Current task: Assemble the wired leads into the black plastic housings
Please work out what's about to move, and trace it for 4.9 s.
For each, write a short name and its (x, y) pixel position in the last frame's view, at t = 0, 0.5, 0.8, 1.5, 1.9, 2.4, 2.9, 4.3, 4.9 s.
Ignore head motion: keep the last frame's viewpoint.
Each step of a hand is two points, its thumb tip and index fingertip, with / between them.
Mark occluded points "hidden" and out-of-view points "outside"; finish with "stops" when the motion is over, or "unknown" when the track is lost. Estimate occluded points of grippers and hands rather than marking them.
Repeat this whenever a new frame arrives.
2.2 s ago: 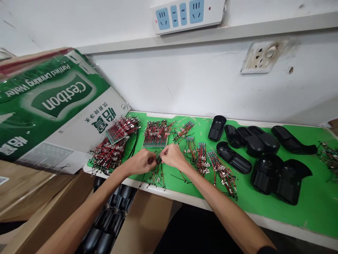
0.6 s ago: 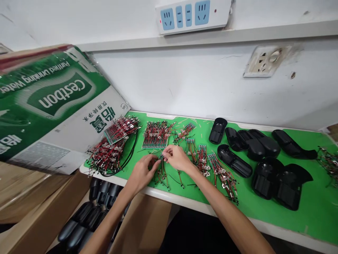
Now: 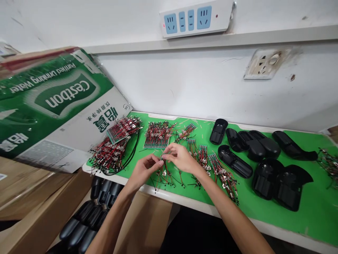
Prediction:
red and black wired lead: (164, 169) (166, 166) (166, 164) (167, 165) (169, 165) (168, 167) (168, 167) (164, 164) (171, 167)
left hand: (164, 163)/(158, 167) (163, 155)/(162, 151) (165, 152)/(161, 149) (168, 153)/(168, 152) (168, 154)/(169, 152) (170, 155)/(169, 160) (167, 153)/(167, 158) (164, 152)/(163, 149) (167, 158)/(167, 157)
right hand: (162, 157)/(164, 154) (170, 159)/(167, 157) (179, 148)/(173, 150) (172, 147)/(171, 147) (174, 147)/(172, 147) (175, 149)/(172, 149) (173, 150)/(171, 150) (170, 151)/(169, 153) (180, 145)/(173, 137)

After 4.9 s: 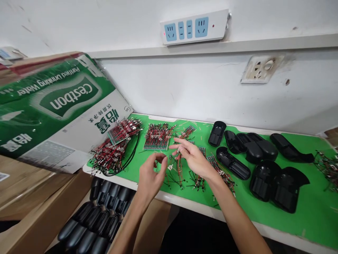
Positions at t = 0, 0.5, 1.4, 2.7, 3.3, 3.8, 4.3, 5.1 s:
black plastic housing: (233, 164) (233, 164) (233, 164) (233, 164) (233, 164) (231, 161) (243, 149) (237, 145)
red and black wired lead: (170, 168) (178, 170) (178, 169) (167, 164) (151, 153) (205, 169) (223, 162) (235, 152)
red and black wired lead: hidden hidden hidden (172, 174) (171, 165) stops
left hand: (166, 160)/(166, 158) (178, 159)/(178, 164) (175, 161)/(174, 168) (172, 151)/(169, 145) (159, 147)/(156, 145) (202, 166)/(207, 163) (223, 159)/(227, 159) (233, 151)/(237, 152)
right hand: (179, 146)/(172, 139) (177, 154)/(178, 154) (178, 156)/(177, 156) (177, 159)/(178, 160) (183, 156)/(180, 159) (229, 151)/(219, 146) (258, 149)/(253, 139) (249, 153)/(242, 141)

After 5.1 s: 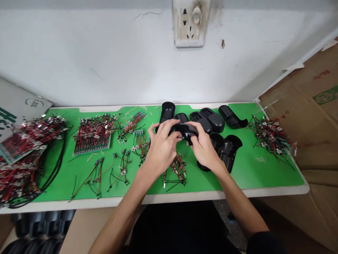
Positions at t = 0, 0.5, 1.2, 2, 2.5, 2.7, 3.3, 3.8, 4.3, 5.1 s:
black plastic housing: (178, 131) (183, 135) (187, 140) (189, 155) (188, 157) (186, 158) (184, 158) (186, 155) (186, 154) (186, 157)
red and black wired lead: (180, 140) (184, 141) (189, 147) (192, 162) (191, 165) (190, 166) (188, 166) (190, 163) (187, 163) (185, 165)
left hand: (177, 139)/(182, 139) (179, 141)/(184, 141) (178, 154)/(190, 146) (185, 163)/(192, 161) (186, 165)/(191, 164) (185, 165)/(190, 166) (182, 167)/(187, 169) (181, 163)/(191, 162) (183, 162)/(187, 162) (181, 162)/(185, 158)
right hand: (193, 137)/(185, 125) (194, 139)/(186, 127) (199, 147)/(193, 133) (202, 160)/(195, 146) (201, 161)/(196, 146) (200, 162)/(194, 147) (198, 163)/(192, 146) (199, 162)/(194, 144) (201, 162)/(196, 143) (198, 164)/(192, 147)

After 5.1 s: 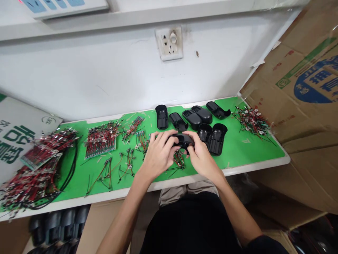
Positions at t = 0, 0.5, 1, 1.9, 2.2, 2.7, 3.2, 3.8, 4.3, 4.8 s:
black plastic housing: (178, 141) (182, 147) (185, 147) (186, 150) (188, 149) (186, 146) (185, 143) (184, 145) (187, 146) (185, 147)
red and black wired lead: (178, 148) (175, 163) (176, 161) (177, 163) (177, 161) (180, 154) (180, 149) (180, 151) (183, 153) (182, 154)
left hand: (175, 147)/(178, 143) (181, 153)/(184, 144) (181, 155)/(186, 138) (183, 157)/(189, 144) (183, 156)/(188, 141) (182, 153)/(180, 140) (178, 151)/(177, 148) (178, 155)/(179, 153) (182, 153)/(182, 140) (181, 154)/(182, 140)
right hand: (190, 147)/(183, 134) (194, 149)/(184, 137) (198, 151)/(187, 136) (199, 154)/(190, 136) (194, 156)/(188, 138) (190, 150)/(188, 140) (189, 144)/(193, 140) (187, 149)/(189, 140) (187, 151)/(188, 139) (187, 153)/(187, 139)

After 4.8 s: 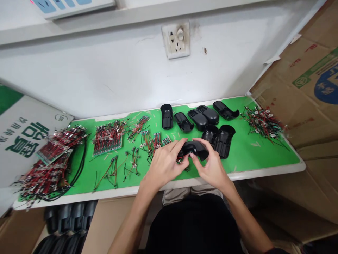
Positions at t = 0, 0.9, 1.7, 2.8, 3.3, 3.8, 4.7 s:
black plastic housing: (191, 149) (195, 152) (195, 154) hidden hidden hidden hidden
left hand: (186, 155)/(188, 141) (188, 157)/(192, 146) (190, 159)/(193, 147) (172, 165)/(174, 168) (166, 188)/(176, 175) (172, 183)/(180, 180) (187, 183)/(190, 184)
right hand: (192, 155)/(193, 140) (194, 158)/(196, 144) (196, 160)/(199, 147) unknown

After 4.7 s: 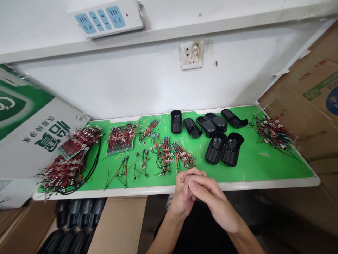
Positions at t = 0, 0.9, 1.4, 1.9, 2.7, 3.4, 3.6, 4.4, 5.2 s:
black plastic housing: (215, 148) (215, 148) (215, 148) (216, 151) (207, 151) (202, 150) (202, 150) (209, 148) (208, 150)
red and black wired lead: (144, 163) (144, 163) (144, 163) (144, 163) (143, 160) (149, 160) (197, 163) (203, 159) (202, 159)
left hand: (198, 185)/(199, 187) (175, 172)/(171, 166) (176, 158)/(176, 156) (168, 148)/(165, 148) (146, 150)/(145, 152) (151, 157)/(153, 154) (189, 165)/(200, 163) (196, 157)/(204, 156) (199, 156)/(203, 156)
right hand: (193, 180)/(186, 205) (213, 156)/(200, 146) (226, 135)/(224, 131) (220, 137)/(220, 134) (216, 152)/(217, 141) (209, 153)/(206, 146) (210, 154)/(206, 148) (211, 154)/(207, 147) (210, 158)/(205, 148)

